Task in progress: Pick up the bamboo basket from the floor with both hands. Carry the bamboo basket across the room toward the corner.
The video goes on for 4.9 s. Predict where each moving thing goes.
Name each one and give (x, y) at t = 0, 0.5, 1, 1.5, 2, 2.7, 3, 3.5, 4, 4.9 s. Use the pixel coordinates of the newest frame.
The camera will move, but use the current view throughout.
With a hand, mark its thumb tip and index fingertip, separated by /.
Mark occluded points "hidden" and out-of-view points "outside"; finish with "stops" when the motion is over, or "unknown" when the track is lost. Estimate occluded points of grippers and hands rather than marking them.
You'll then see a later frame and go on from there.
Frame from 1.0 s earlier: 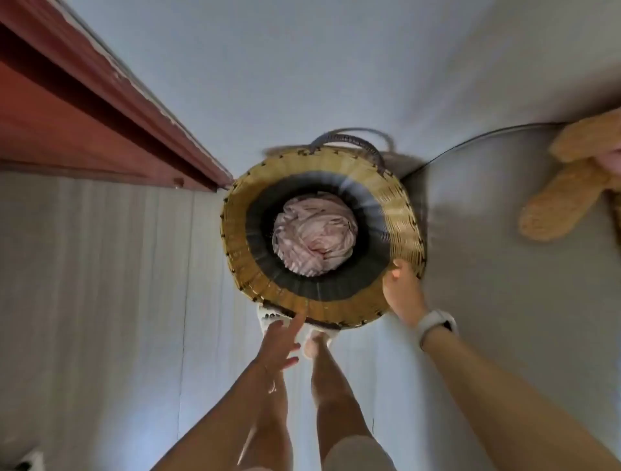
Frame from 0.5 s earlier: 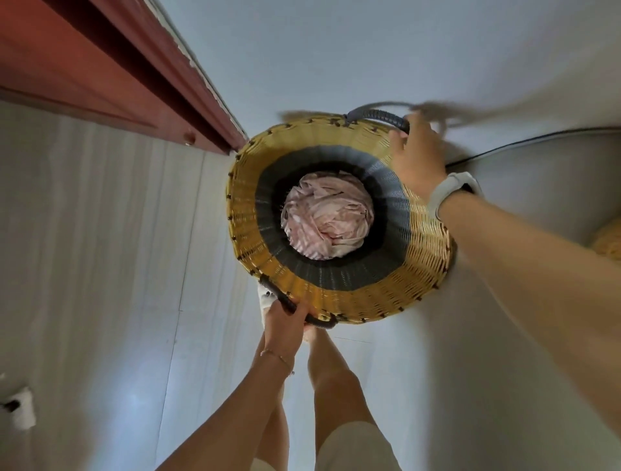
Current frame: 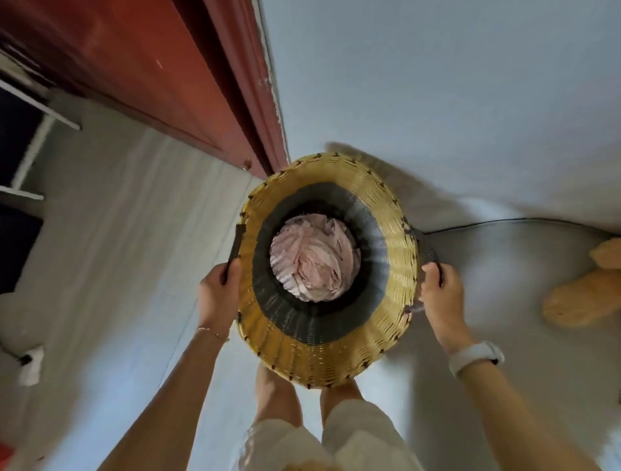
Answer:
woven bamboo basket with pink cloth: (325, 268) (233, 411) outside outside outside outside outside outside outside outside
left hand: (236, 257)/(243, 279) outside outside outside outside outside outside outside outside outside
right hand: (427, 263)/(421, 270) (346, 318)/(346, 332) outside outside outside outside outside outside unknown

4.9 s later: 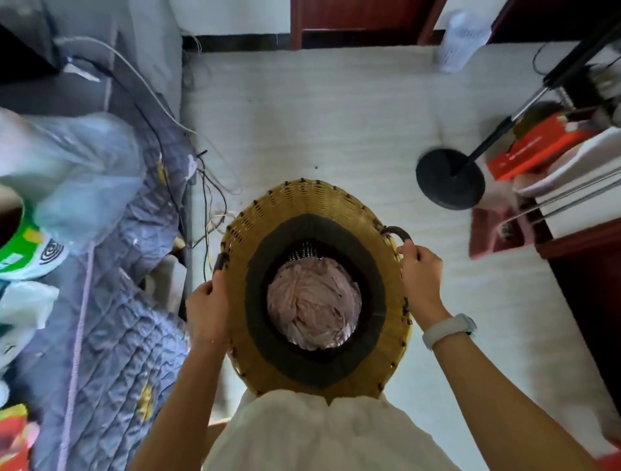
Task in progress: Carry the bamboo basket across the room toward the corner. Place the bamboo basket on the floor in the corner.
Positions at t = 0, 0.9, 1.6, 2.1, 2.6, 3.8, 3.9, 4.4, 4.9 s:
woven bamboo basket with pink cloth: (314, 294) (270, 45) outside outside outside outside outside outside outside
left hand: (220, 274)/(231, 298) (202, 16)/(214, 31) outside outside outside outside outside outside outside
right hand: (411, 242)/(400, 258) (333, 8)/(331, 30) outside outside outside outside outside outside/(265, 4) outside

